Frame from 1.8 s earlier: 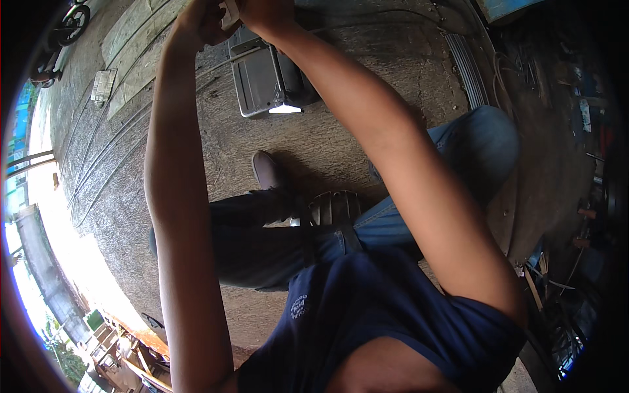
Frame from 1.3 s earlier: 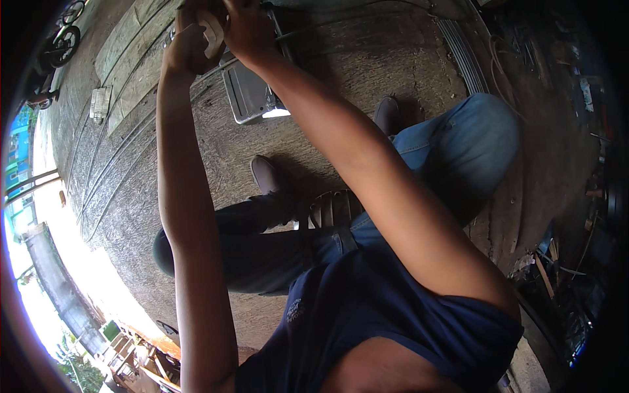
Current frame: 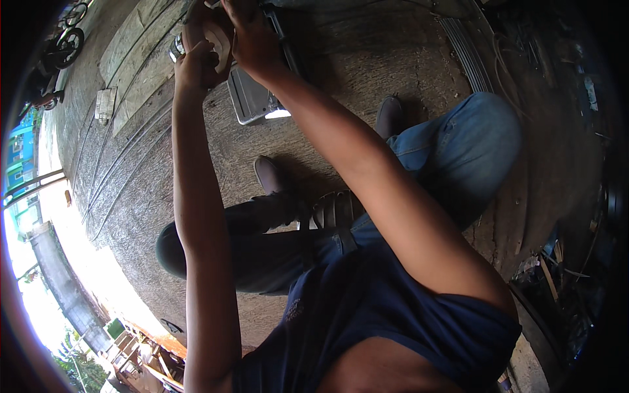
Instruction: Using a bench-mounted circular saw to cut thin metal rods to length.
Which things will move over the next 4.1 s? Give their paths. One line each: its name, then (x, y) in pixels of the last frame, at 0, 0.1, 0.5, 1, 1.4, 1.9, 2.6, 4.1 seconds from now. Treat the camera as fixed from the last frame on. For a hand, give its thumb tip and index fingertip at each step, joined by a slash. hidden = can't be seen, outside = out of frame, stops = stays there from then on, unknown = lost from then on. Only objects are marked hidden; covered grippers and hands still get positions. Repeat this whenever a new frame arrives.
left hand: (210, 42)/(212, 47) (212, 42)/(213, 47) (215, 45)/(215, 50) (218, 50)/(217, 53) stops

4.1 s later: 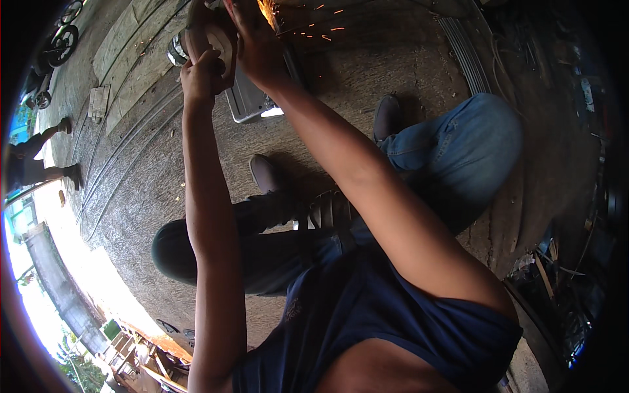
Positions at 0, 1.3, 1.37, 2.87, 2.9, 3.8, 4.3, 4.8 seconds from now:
right hand: (247, 25)/outside (247, 26)/(239, 0) (248, 28)/(245, 2) (245, 39)/(241, 11) stops

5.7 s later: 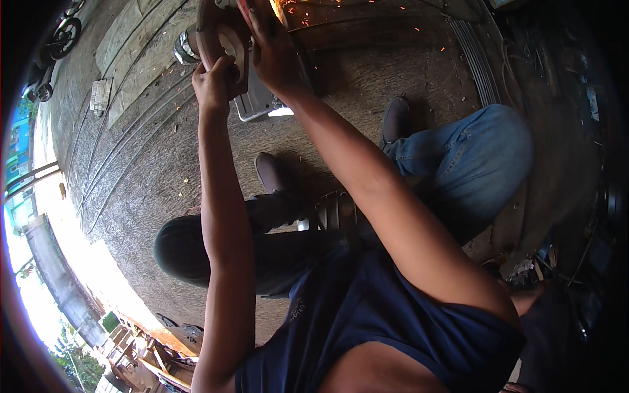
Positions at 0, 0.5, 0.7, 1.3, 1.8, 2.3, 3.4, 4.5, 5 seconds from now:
red chop saw head with handle: (233, 38) (241, 45) (234, 35) (210, 2) outside outside outside outside outside
thin metal rod: (374, 16) (362, 21) (359, 22) (352, 25) (356, 36) (376, 37) (360, 62) (333, 80) (333, 79)
left hand: (228, 58)/(228, 60) (241, 72)/(238, 71) (231, 57)/(228, 59) outside outside outside (166, 2)/outside (166, 1)/outside outside
right hand: (255, 39)/(257, 10) (263, 54)/(266, 26) (255, 42)/(260, 10) (344, 9)/(345, 2) (352, 36)/(348, 29) (365, 37)/(362, 29) (348, 50)/(351, 61) (319, 69)/(326, 78) (317, 69)/(326, 78)

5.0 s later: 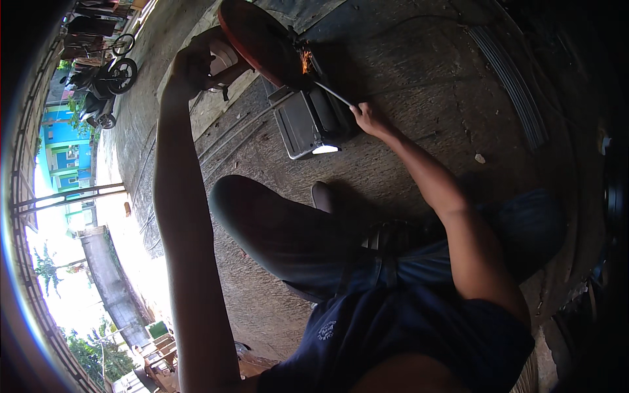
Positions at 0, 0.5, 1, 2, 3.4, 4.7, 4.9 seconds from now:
red chop saw head with handle: (245, 48) (246, 48) (244, 51) (237, 55) (251, 66) (221, 81) (251, 73)
thin metal rod: (366, 114) (367, 113) (368, 112) (367, 112) (374, 110) (351, 111) (375, 109)
left hand: (209, 58)/(201, 48) (210, 65)/(203, 49) (208, 66)/(205, 48) (200, 58)/(203, 53) (193, 51)/(201, 48) (151, 57)/(166, 48) (203, 33)/(219, 28)
right hand: (350, 107)/(361, 113) (352, 107)/(362, 110) (353, 107)/(363, 108) (352, 108)/(360, 107) (352, 102)/(360, 107) (335, 107)/(339, 103) (360, 104)/(364, 99)

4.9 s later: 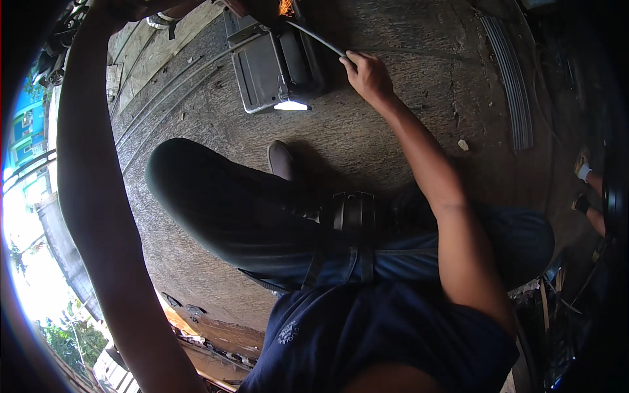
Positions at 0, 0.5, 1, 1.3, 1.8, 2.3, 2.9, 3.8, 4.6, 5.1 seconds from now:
red chop saw head with handle: (208, 4) (205, 7) (203, 5) (195, 6) (203, 2) (210, 2) (205, 4) (200, 6) (221, 4) (237, 8)
right hand: (343, 58)/(348, 53) (344, 60)/(347, 53) (341, 60)/(345, 57) (338, 61)/(338, 69) (348, 58)/(347, 65) (346, 55)/(350, 51) (344, 56)/(347, 49) (339, 59)/(345, 50) (351, 57)/(353, 65) (343, 55)/(349, 67)

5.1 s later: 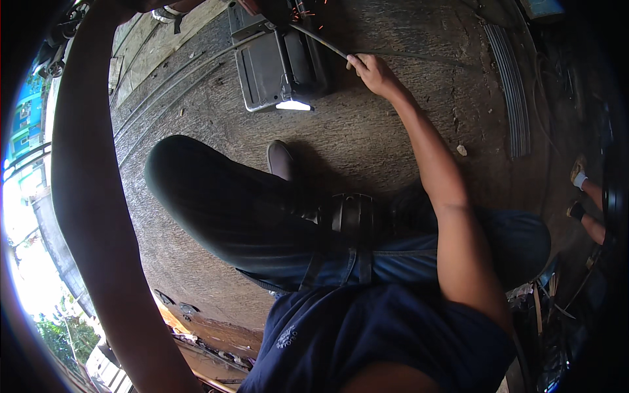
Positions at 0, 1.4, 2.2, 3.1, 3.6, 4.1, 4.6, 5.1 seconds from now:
red chop saw head with handle: (246, 4) (178, 14) (181, 9) (160, 18) (178, 10) (176, 10) (193, 4) (177, 8)
thin metal rod: (365, 68) (381, 65) (370, 64) (352, 60) (374, 62) (383, 64) (395, 64) (388, 60)
right hand: (348, 56)/(353, 69) (351, 53)/(356, 46) (353, 56)/(355, 63) (343, 51)/(344, 60) (347, 51)/(352, 48) (351, 48)/(354, 42) (354, 46)/(354, 38) (353, 43)/(353, 37)

